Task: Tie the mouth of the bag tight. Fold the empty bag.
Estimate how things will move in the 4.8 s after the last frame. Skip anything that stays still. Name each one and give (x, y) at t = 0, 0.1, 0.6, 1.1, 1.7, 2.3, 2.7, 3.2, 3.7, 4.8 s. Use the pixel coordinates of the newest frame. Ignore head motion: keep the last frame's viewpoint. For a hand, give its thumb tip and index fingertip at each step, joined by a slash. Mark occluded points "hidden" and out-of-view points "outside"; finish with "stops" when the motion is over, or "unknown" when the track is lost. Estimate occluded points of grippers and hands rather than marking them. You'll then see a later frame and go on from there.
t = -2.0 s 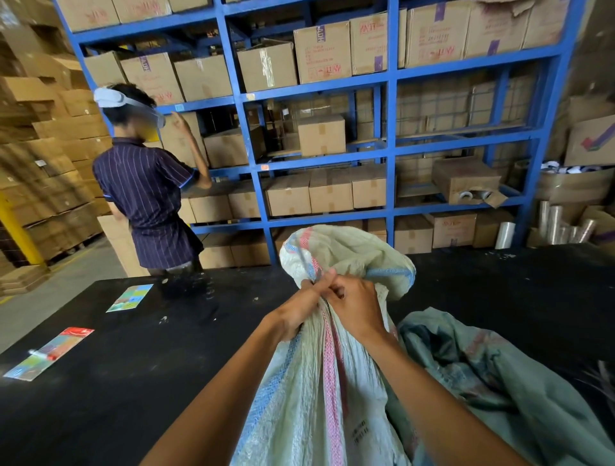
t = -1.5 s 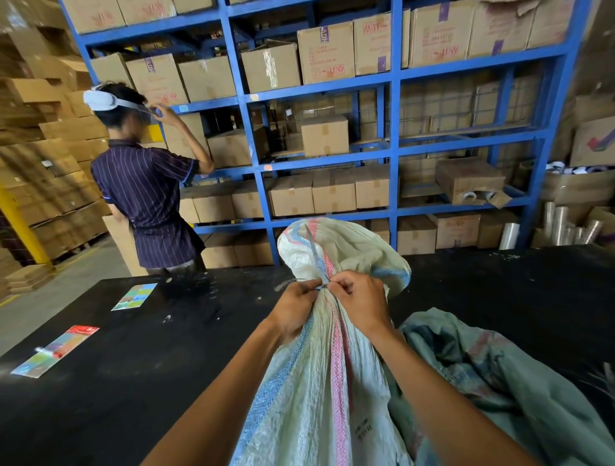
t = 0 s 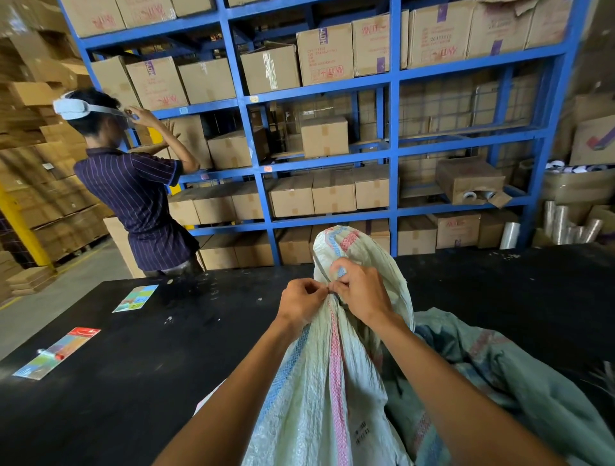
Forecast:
pale green striped woven sack: (327, 367) (327, 367) (325, 393) (328, 406) (321, 420) (164, 449) (7, 433) outside (224, 407) (224, 407)
frayed teal woven sack: (500, 384) (500, 384) (500, 384) (500, 384) (500, 384) (500, 384) (500, 384) (500, 384) (466, 429) (425, 314)
thin gray tie string: (330, 290) (329, 289) (336, 296) (341, 300) (326, 316) (249, 282) (180, 240) (196, 376) (206, 373) (206, 373)
left hand: (328, 288)/(330, 293) (326, 286)/(328, 291) (328, 291)/(330, 292) (339, 298)/(337, 295) (309, 312)/(312, 297) (253, 287)/(245, 283) (189, 237)/(176, 242) (198, 378)/(205, 361) (318, 412)/(324, 381) (352, 245)/(357, 237)
right hand: (329, 283)/(331, 277) (329, 283)/(329, 281) (341, 290)/(336, 296) (343, 295)/(343, 296) (345, 318)/(344, 326) (260, 312)/(258, 311) (184, 342)/(184, 340) (175, 444)/(178, 458) (449, 460)/(473, 441) (399, 217)/(401, 209)

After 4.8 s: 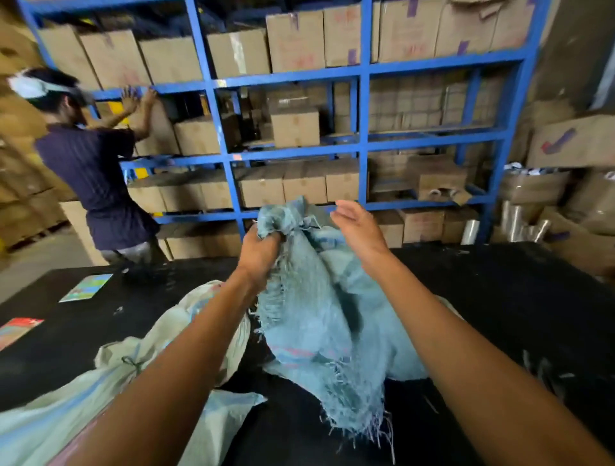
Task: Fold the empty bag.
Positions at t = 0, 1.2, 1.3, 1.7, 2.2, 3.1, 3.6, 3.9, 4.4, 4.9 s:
frayed teal woven sack: (332, 307) (328, 328) (328, 328) (321, 331) (340, 334) (339, 335) (331, 325) (337, 306) (358, 314) (367, 328)
left hand: (280, 239)/(286, 230) (224, 228)/(244, 236) (233, 221)/(256, 226) (226, 220)/(225, 215) (240, 243)/(241, 230) (264, 220)/(274, 219) (258, 208)/(260, 201) (321, 205)/(271, 152) (279, 218)/(286, 209) (305, 223)/(248, 223)
right hand: (328, 212)/(334, 204) (332, 235)/(314, 220) (286, 259)/(275, 245) (291, 256)/(284, 251) (305, 239)/(309, 249) (305, 272)/(294, 243) (320, 252)/(306, 218) (308, 173)/(309, 189) (313, 237)/(316, 235) (328, 266)/(318, 263)

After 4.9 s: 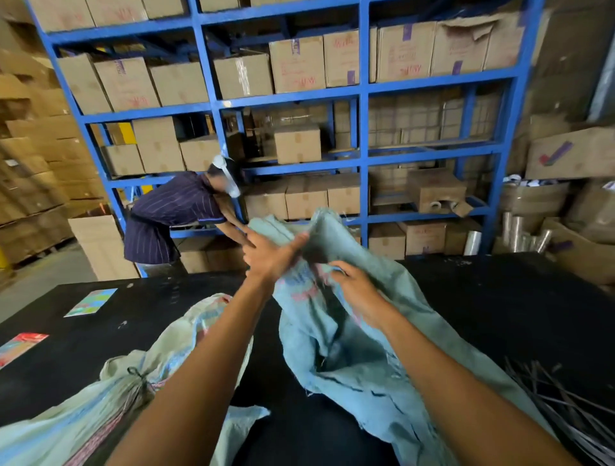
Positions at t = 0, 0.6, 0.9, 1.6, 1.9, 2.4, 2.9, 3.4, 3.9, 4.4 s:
frayed teal woven sack: (370, 336) (369, 331) (381, 332) (380, 341) (379, 337) (378, 344) (373, 348) (366, 333) (320, 292) (302, 307)
left hand: (307, 234)/(252, 234) (265, 238)/(274, 241) (300, 215)/(317, 221) (322, 273)/(311, 261) (280, 258)/(274, 252) (312, 267)/(294, 249) (294, 258)/(291, 255) (291, 210)/(308, 219) (239, 215)/(244, 216) (217, 222)/(215, 223)
right hand: (330, 276)/(320, 272) (386, 265)/(378, 251) (311, 303)/(308, 271) (336, 264)/(338, 257) (358, 279)/(350, 270) (346, 263)/(345, 266) (377, 267)/(383, 283) (341, 256)/(341, 251) (340, 236)/(350, 201) (306, 245)/(301, 240)

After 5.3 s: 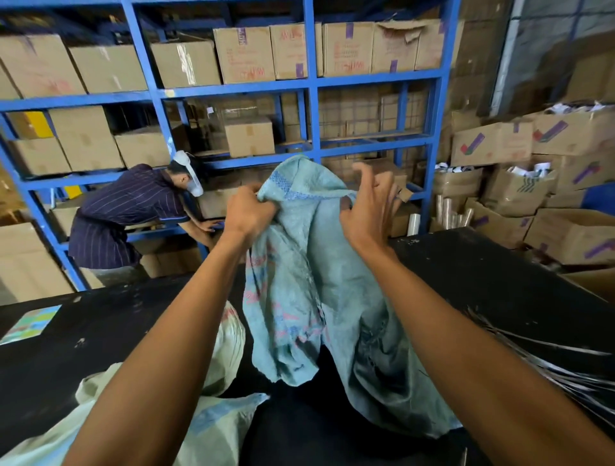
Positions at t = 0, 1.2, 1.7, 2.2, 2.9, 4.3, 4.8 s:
frayed teal woven sack: (332, 288) (330, 273) (329, 271) (289, 305) (327, 290) (288, 334) (298, 356)
left hand: (273, 204)/(275, 191) (297, 244)/(285, 188) (256, 246)/(269, 239) (232, 203)/(252, 201) (252, 169)/(256, 158) (267, 263)/(273, 232) (293, 308)/(301, 235)
right hand: (349, 197)/(352, 175) (287, 215)/(291, 199) (308, 211)/(328, 180) (256, 245)/(245, 233) (322, 201)/(312, 214) (279, 258)/(281, 225) (308, 252)/(308, 258)

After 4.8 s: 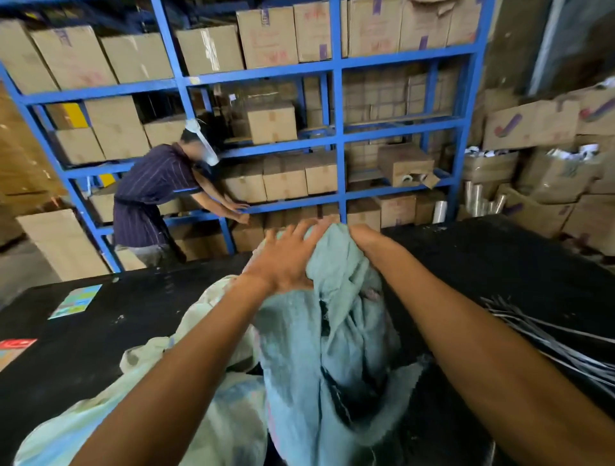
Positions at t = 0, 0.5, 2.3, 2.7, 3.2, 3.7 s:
frayed teal woven sack: (327, 336) (310, 285) (320, 273) (325, 292) (323, 302) (398, 376)
left hand: (322, 290)/(331, 217) (287, 247)/(258, 231) (266, 269)/(279, 272) (322, 259)/(300, 230) (299, 277)/(308, 278) (394, 340)/(373, 310)
right hand: (336, 235)/(336, 241) (291, 261)/(301, 229) (344, 197)/(335, 200) (327, 213)/(335, 217) (338, 299)/(349, 285) (402, 392)/(427, 340)

